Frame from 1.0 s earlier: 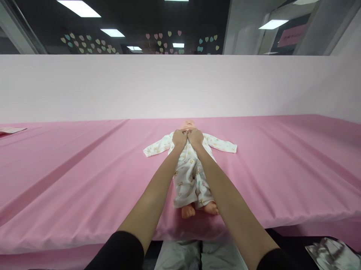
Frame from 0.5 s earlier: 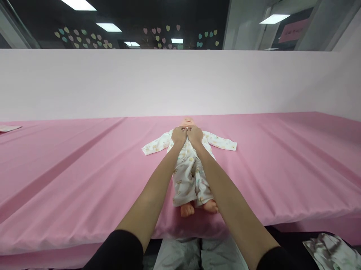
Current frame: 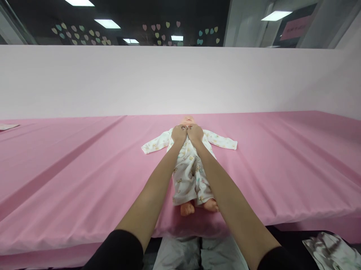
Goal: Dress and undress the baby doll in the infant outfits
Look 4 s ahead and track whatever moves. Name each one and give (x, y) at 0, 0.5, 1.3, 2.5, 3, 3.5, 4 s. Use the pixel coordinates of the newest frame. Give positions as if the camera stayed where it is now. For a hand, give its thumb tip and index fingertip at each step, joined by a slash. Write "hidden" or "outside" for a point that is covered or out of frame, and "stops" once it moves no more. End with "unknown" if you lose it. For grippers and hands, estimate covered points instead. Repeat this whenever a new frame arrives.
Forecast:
left hand: (186, 127)/(187, 128) (182, 129)/(184, 130) (191, 132)/(188, 135) stops
right hand: (190, 127)/(188, 127) (187, 132)/(188, 129) (196, 132)/(194, 136) (197, 134)/(192, 134) (195, 135)/(192, 135) stops

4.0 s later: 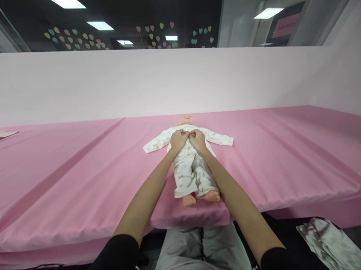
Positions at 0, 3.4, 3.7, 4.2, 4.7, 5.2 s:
right hand: (190, 134)/(189, 135) (190, 138)/(188, 133) (194, 146)/(192, 139) (201, 139)/(198, 140) unknown

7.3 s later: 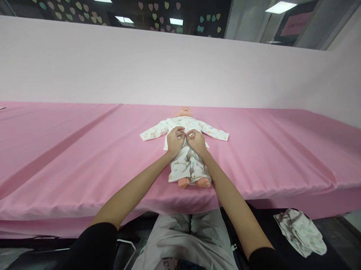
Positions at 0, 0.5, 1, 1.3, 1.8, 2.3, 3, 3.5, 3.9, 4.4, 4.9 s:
left hand: (184, 135)/(185, 129) (184, 135)/(186, 128) (184, 135)/(185, 127) (184, 135)/(186, 127) (183, 135)/(187, 129) (183, 138)/(183, 135) (178, 116)/(181, 116) (183, 119)/(183, 120) (184, 117)/(183, 119) (185, 112)/(184, 114) (184, 117)/(183, 119)
right hand: (187, 135)/(187, 136) (187, 136)/(187, 137) (189, 134)/(187, 136) (188, 134)/(187, 136) (189, 134)/(188, 135) (189, 135)/(185, 134) (189, 117)/(186, 117) (186, 120)/(184, 120) (186, 119)/(185, 118) (184, 109)/(183, 105) (188, 116)/(188, 118)

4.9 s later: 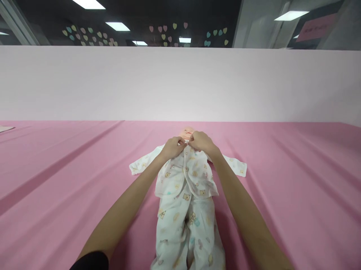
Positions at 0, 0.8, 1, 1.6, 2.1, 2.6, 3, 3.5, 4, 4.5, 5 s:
left hand: (186, 144)/(185, 146) (184, 143)/(185, 144) (183, 143)/(184, 145) (187, 146)/(187, 140) (179, 154)/(187, 140) (180, 153)/(186, 138) (185, 154)/(190, 146) (183, 170)/(188, 158) (182, 167)/(190, 156) (183, 167)/(189, 156) (182, 173)/(187, 159)
right hand: (192, 144)/(192, 147) (189, 145)/(189, 139) (187, 144)/(190, 139) (190, 145)/(190, 145) (187, 155)/(190, 155) (191, 157)/(193, 159) (191, 164)/(197, 161) (187, 174)/(186, 171) (189, 170)/(189, 169) (188, 169)/(188, 170) (193, 172)/(196, 169)

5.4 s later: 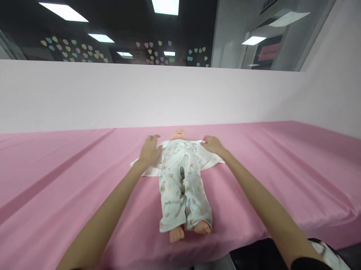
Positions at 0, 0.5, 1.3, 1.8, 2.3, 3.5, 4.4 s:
white patterned baby shirt: (179, 153) (179, 165) stops
white patterned baby pants: (183, 190) (185, 205) (182, 226) (189, 233) (190, 249) (184, 263) outside
left hand: (159, 147)/(160, 138) (181, 175)/(177, 174) (187, 210)/(176, 195) (186, 208)/(184, 206) (193, 250)/(176, 208) (170, 238)/(175, 226) outside
right hand: (203, 144)/(203, 143) (179, 171)/(185, 173) (182, 192)/(187, 185) (194, 197)/(192, 198) (194, 257)/(200, 200) (207, 231)/(200, 227) outside

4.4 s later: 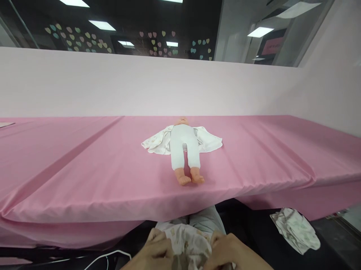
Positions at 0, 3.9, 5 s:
left hand: (173, 259)/(165, 269) (140, 164)/(133, 159) (164, 133)/(162, 133)
right hand: outside (280, 144)/(282, 139) (166, 129)/(165, 130)

